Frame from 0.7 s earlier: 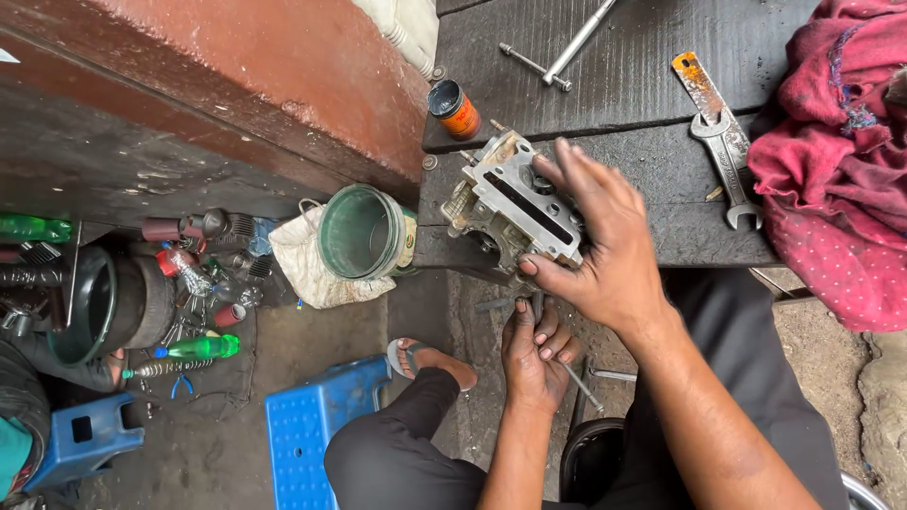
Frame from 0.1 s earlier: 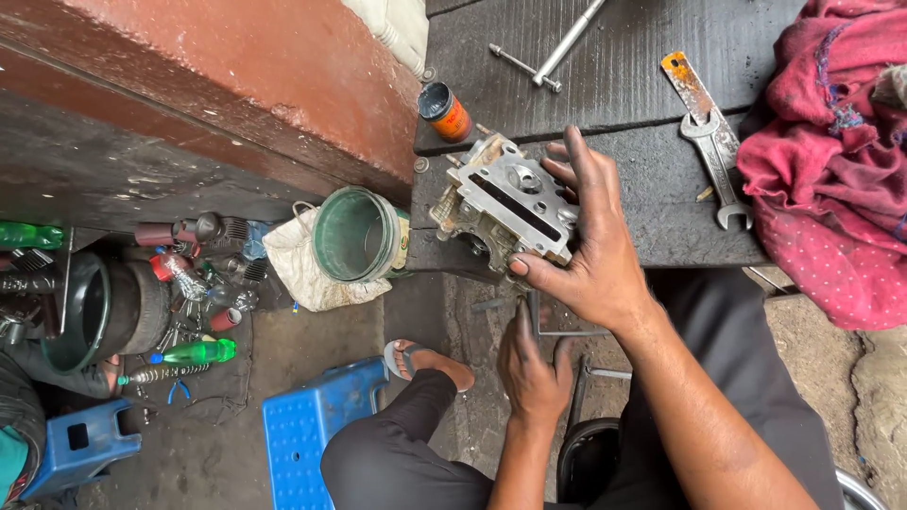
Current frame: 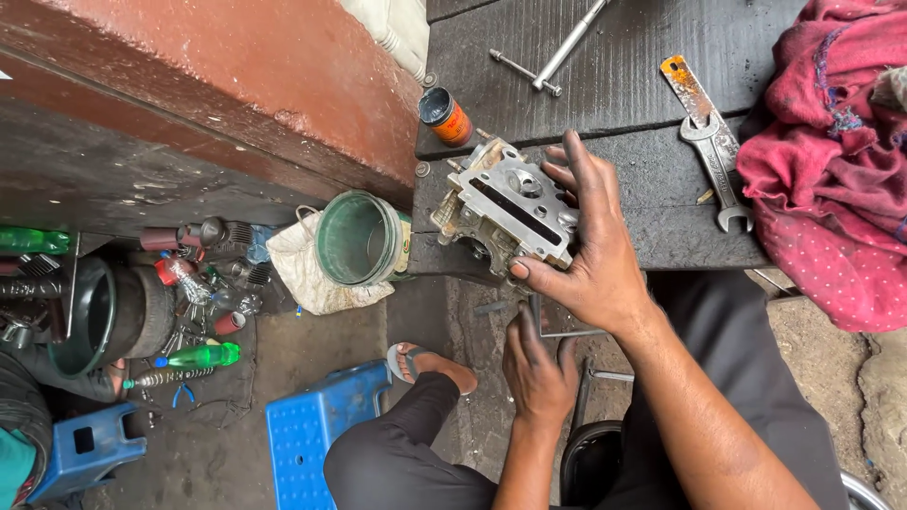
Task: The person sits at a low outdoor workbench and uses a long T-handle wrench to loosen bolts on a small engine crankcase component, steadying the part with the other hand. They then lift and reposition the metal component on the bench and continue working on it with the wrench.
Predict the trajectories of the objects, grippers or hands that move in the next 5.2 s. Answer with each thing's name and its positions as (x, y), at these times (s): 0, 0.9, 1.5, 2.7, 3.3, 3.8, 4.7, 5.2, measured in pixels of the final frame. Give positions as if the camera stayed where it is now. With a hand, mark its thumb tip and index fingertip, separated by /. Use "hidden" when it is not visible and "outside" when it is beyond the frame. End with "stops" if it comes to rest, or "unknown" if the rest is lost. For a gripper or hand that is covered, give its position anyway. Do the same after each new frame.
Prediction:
metal engine crankcase component: (506, 210) (512, 215) (498, 210) (494, 202) (501, 196) (500, 197) (498, 196) (491, 197)
long T-handle wrench: (536, 313) (535, 314) (533, 317) (537, 307) (540, 305) (534, 308) (531, 305) (531, 295)
left hand: (576, 334)/(525, 301) (511, 302)/(538, 313) (510, 305)/(535, 314) (519, 296)/(545, 304) (521, 305)/(548, 290) (553, 313)/(551, 294) (549, 315)/(556, 290) (526, 318)/(561, 294)
right hand: (505, 273)/(572, 133) (517, 297)/(567, 161) (500, 310)/(552, 154) (492, 298)/(535, 134) (495, 281)/(544, 114) (495, 283)/(549, 137) (488, 265)/(541, 124) (483, 266)/(538, 123)

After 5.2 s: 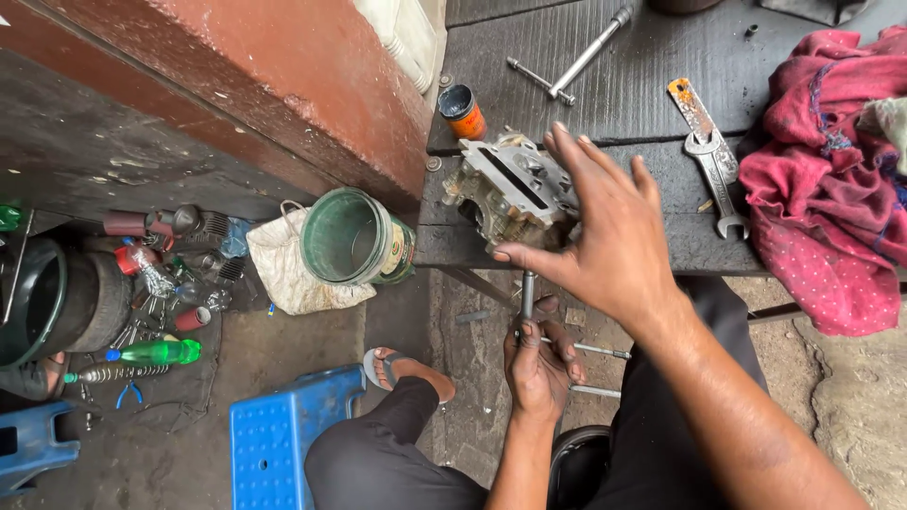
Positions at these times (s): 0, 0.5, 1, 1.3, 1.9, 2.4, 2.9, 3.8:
metal engine crankcase component: (513, 191) (507, 190) (530, 165) (551, 135) (583, 119) (597, 120) (599, 145) (603, 139)
long T-handle wrench: (527, 297) (531, 294) (557, 285) (589, 255) (619, 234) (641, 220) (613, 251) (609, 252)
left hand: (522, 319)/(555, 299) (527, 319)/(561, 300) (586, 307)/(558, 286) (622, 297)/(567, 266) (637, 325)/(629, 280) (639, 307)/(623, 263) (633, 326)/(630, 267) (588, 308)/(601, 283)
right hand: (497, 260)/(567, 123) (505, 251)/(546, 132) (519, 241)/(570, 93) (539, 206)/(587, 56) (575, 181)/(623, 48) (588, 184)/(644, 50) (593, 188)/(631, 87) (593, 187)/(638, 88)

